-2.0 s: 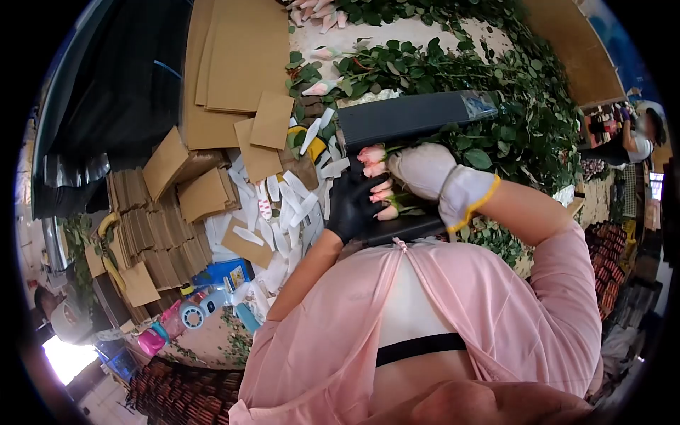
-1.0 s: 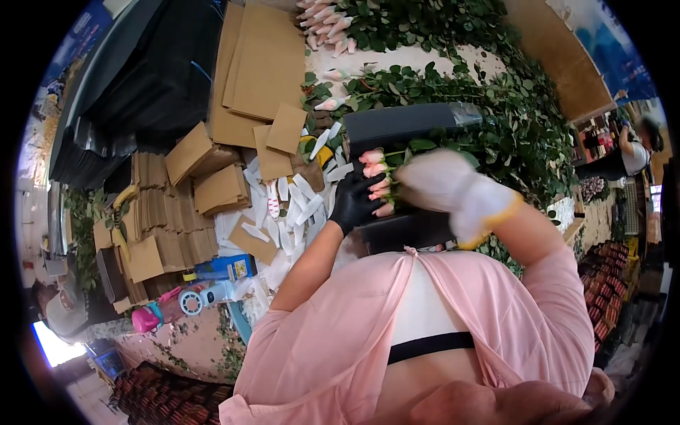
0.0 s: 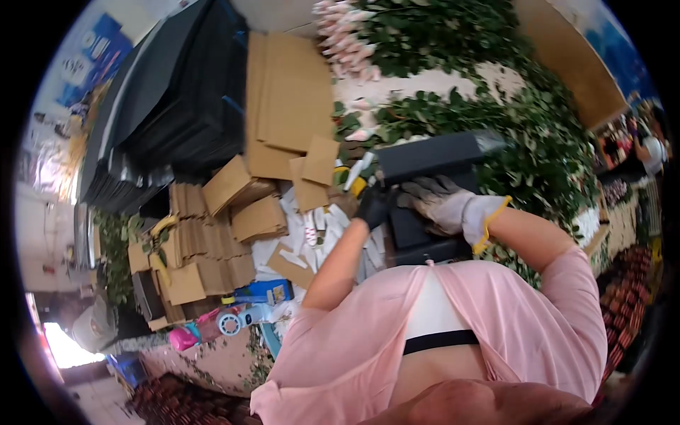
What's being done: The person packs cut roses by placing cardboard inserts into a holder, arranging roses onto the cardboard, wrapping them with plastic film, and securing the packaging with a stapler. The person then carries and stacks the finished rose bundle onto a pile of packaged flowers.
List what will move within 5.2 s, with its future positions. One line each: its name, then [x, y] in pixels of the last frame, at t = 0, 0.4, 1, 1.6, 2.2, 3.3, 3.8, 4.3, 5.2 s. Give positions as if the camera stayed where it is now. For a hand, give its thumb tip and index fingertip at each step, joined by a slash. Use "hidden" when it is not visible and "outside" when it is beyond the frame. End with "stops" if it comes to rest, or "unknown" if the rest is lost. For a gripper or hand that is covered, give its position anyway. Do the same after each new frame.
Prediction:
small brown cardboard insert: [320, 160] [322, 151] [493, 242] [425, 213] [422, 203] [421, 208] stops
bunch of pink roses with leafy stems: [377, 121] [377, 121] [377, 121] [377, 121] [377, 121] [425, 39] [410, 88] [390, 99] outside
black divider sheet: [425, 218] [457, 202] stops
left hand: [392, 190]/[389, 179] [386, 186]/[381, 179] [394, 185]/[392, 181] [394, 188]/[390, 186] [415, 242]/[419, 195] [394, 82]/[396, 72] [378, 89]/[386, 88] [387, 92]/[384, 80] [397, 185]/[404, 170]
right hand: [429, 224]/[404, 205] [304, 169]/[304, 158] [516, 207]/[506, 181] [429, 204]/[440, 201] [440, 232]/[441, 229] [416, 38]/[413, 31] [415, 69]/[397, 51] [402, 94]/[399, 84] outside

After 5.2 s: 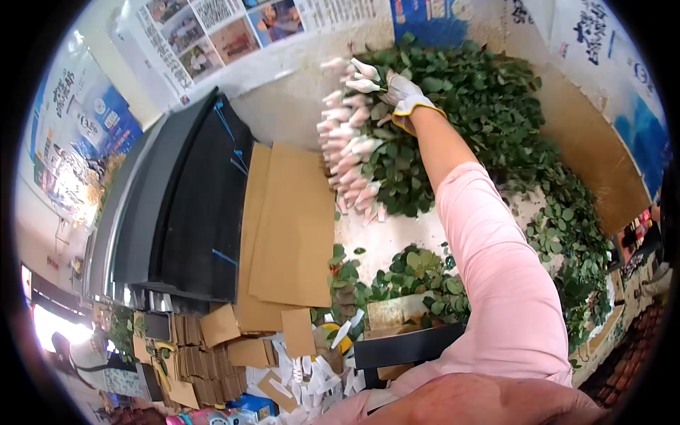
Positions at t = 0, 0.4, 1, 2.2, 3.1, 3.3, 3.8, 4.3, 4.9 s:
bunch of pink roses with leafy stems: [380, 83] [498, 30] [413, 186] hidden [402, 388] [388, 382] [371, 391] [351, 379] [359, 366]
left hand: [383, 349]/[392, 335] [394, 302]/[399, 283] [389, 357]/[396, 342] [394, 400]/[400, 387] [326, 411]/[319, 395] [308, 416]/[307, 404] [267, 411]/[255, 400] outside outside
right hand: [380, 91]/[386, 84] [483, 21]/outside [417, 179]/[415, 174] unknown

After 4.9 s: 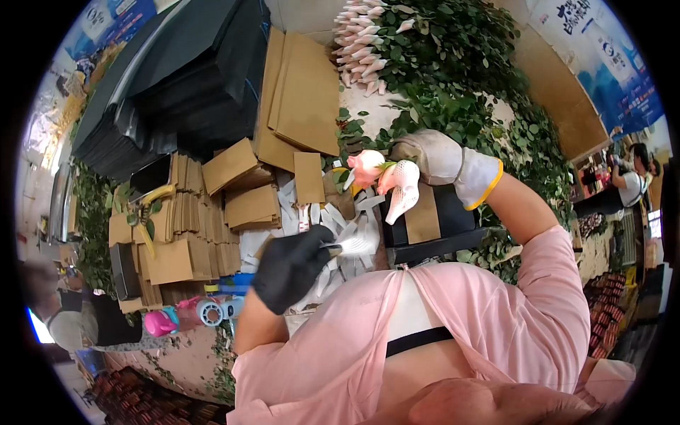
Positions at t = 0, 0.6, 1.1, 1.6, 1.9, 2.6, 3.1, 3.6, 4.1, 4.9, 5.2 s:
bunch of pink roses with leafy stems: [391, 171] [383, 160] [628, 165] [433, 198] [427, 199] [421, 201] [416, 202] [430, 212] [425, 213] [427, 219] [419, 212]
left hand: [339, 255]/[329, 238] [382, 231]/[374, 209] [402, 233]/[404, 226] [420, 223]/[419, 216] [414, 245]/[427, 235] [408, 242]/[427, 228] [412, 233]/[421, 223] [410, 221]/[417, 207] [408, 214]/[415, 192] [412, 214]/[417, 192] [411, 218]/[419, 199]
right hand: [408, 169]/[394, 161] [397, 167]/[384, 152] unknown

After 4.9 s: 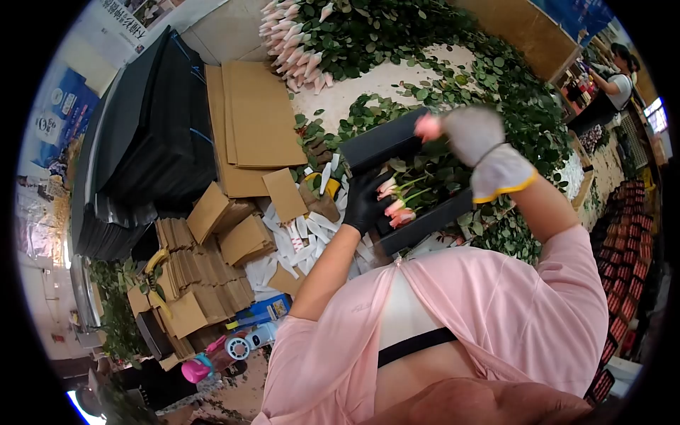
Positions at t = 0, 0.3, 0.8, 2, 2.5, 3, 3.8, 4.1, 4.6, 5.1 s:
small brown cardboard insert: [285, 194] [285, 194] [285, 194] [285, 194] [285, 194] [285, 194] [382, 186] [396, 187] [404, 180] [430, 210]
bunch of pink roses with leafy stems: [404, 198] [395, 193] [395, 195] [396, 195] [394, 194] [390, 192] [394, 218] [380, 202] hidden hidden
black wrapper with clear plastic film: [386, 141] [386, 141] [386, 141] [386, 141] [386, 141] [386, 141] [386, 141] [386, 141] [381, 135] [422, 170]
left hand: [389, 196]/[387, 173] [391, 200]/[391, 179] [389, 201]/[387, 178] [388, 200]/[384, 174] [391, 217]/[390, 190] [393, 213]/[390, 192] [393, 212]/[389, 193] [378, 217]/[376, 198] [399, 219]/[393, 182] [395, 217]/[400, 179]
right hand: [441, 131]/[440, 131] [396, 163]/[397, 159] [398, 168]/[401, 167] [398, 179]/[394, 185] [411, 208]/[407, 204] [389, 198]/[381, 192] [393, 166]/[386, 159] [402, 172]/[407, 178] [386, 126]/[355, 99] [433, 218]/[425, 205]

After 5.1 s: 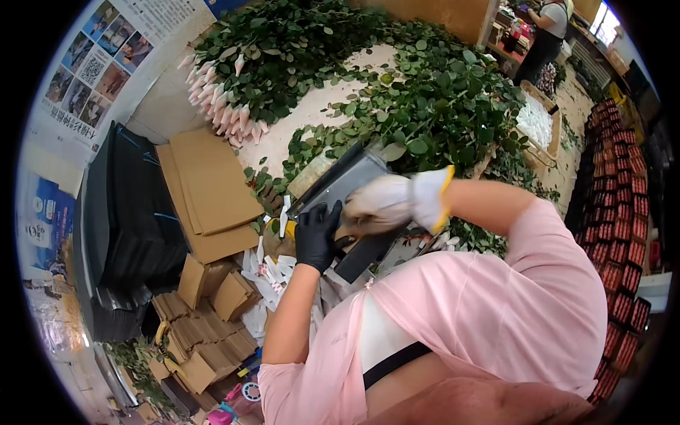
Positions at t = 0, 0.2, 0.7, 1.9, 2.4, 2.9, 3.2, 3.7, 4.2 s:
black wrapper with clear plastic film: [347, 191] [346, 194] [344, 206] [346, 205] [346, 206] [353, 206] [347, 208] [340, 212] [342, 214]
gray metal stapler: hidden hidden hidden hidden [306, 301] [319, 249] [330, 283] [342, 275] [290, 239]
heap of white mesh bud sleeves: [275, 274] [275, 274] [275, 274] [301, 294] [279, 284] stops
left hand: [347, 240]/[338, 204] [349, 239]/[341, 207] [332, 236]/[318, 204] [335, 283]/[305, 292] [334, 314]/[300, 298] [325, 271]/[314, 259] [332, 303]/[313, 280] [335, 295]/[328, 281] [283, 249]/[276, 228]
right hand: [368, 234]/[359, 224] [380, 256]/[362, 244] [332, 211]/[328, 201] [322, 225]/[312, 212] [321, 226]/[313, 214] [324, 215]/[316, 212] stops

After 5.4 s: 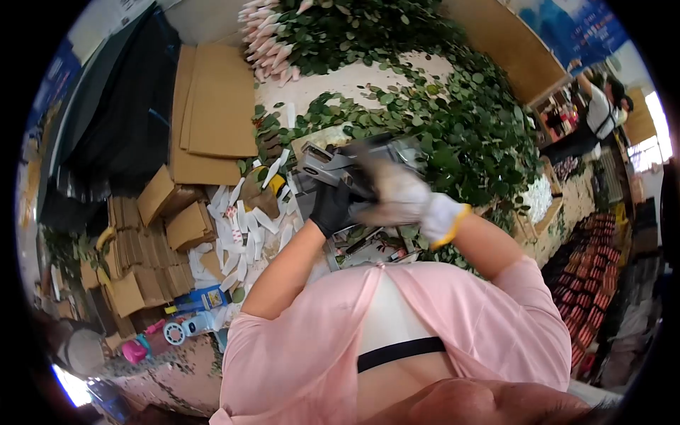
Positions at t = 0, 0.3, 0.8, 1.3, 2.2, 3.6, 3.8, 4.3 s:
gray metal stapler: [327, 167] [422, 154] [409, 148] [434, 143] [265, 274] [265, 274] [265, 274] hidden
heap of white mesh bud sleeves: [246, 239] [246, 239] [246, 239] [246, 239] [250, 277] [240, 348] hidden hidden
left hand: [349, 175]/[350, 170] [375, 197]/[374, 157] [372, 197]/[373, 162] [297, 194]/[282, 178] [290, 268]/[273, 250] [244, 301]/[249, 284] [337, 259]/[357, 235] [385, 146]/[379, 148]
right hand: [376, 164]/[378, 120] [438, 175]/[414, 150] [421, 182]/[408, 170] [460, 148]/[456, 136] [316, 266]/[313, 253] [310, 288]/[318, 288] [390, 261]/[386, 263] [420, 225]/[421, 229]

